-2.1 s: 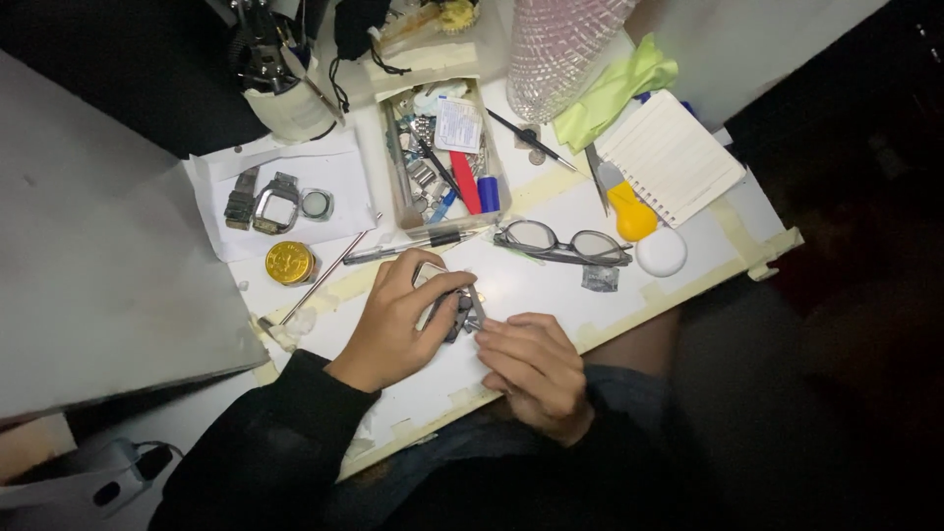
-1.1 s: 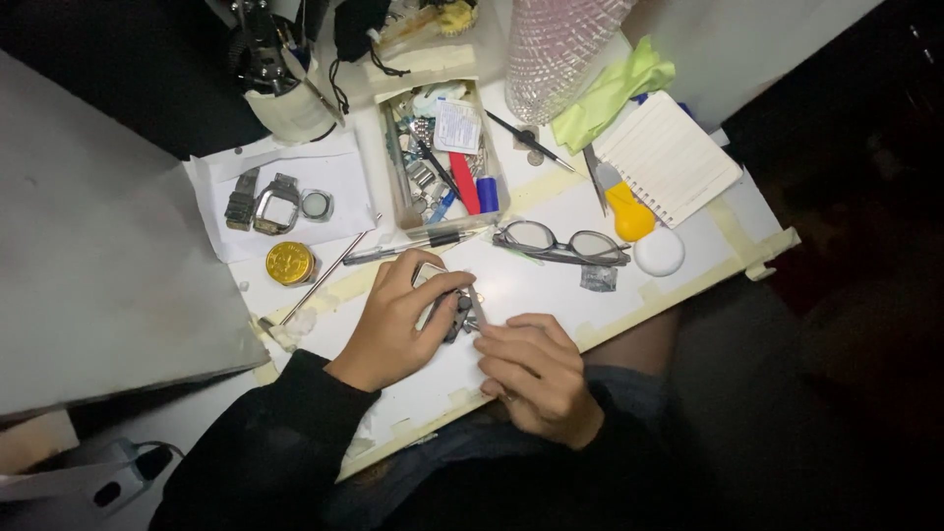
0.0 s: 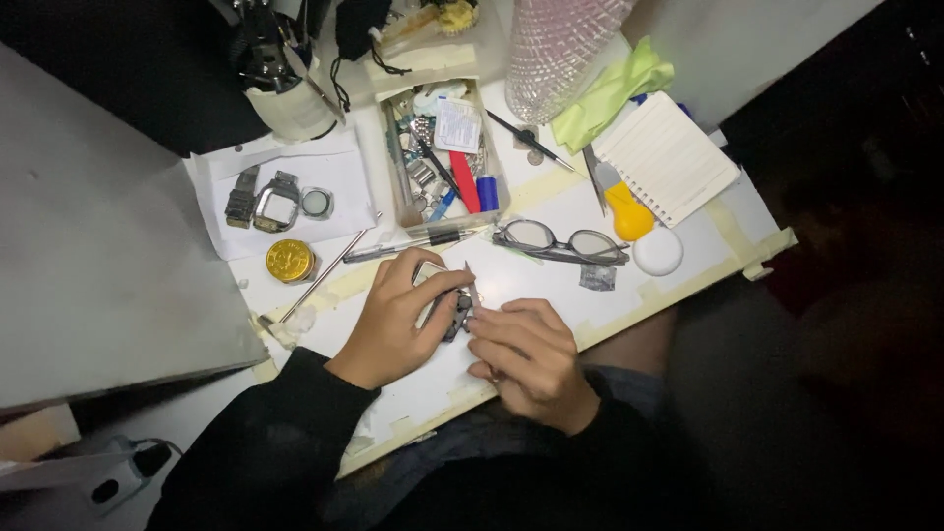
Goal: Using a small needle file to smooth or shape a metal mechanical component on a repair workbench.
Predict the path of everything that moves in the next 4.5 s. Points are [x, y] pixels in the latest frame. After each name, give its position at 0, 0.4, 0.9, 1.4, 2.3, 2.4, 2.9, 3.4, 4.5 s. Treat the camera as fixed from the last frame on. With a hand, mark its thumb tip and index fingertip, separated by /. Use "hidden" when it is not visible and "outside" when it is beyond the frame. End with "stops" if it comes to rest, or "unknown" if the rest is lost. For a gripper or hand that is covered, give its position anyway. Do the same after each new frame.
small metal needle file: [479, 313] [478, 315] [480, 333] [478, 320] [478, 325] [480, 337] stops
right hand: [459, 367]/[468, 353] [460, 369]/[468, 353] [464, 386]/[468, 365] [457, 374]/[464, 357] [462, 378]/[466, 358] [461, 394]/[465, 369] [460, 387]/[465, 366] stops

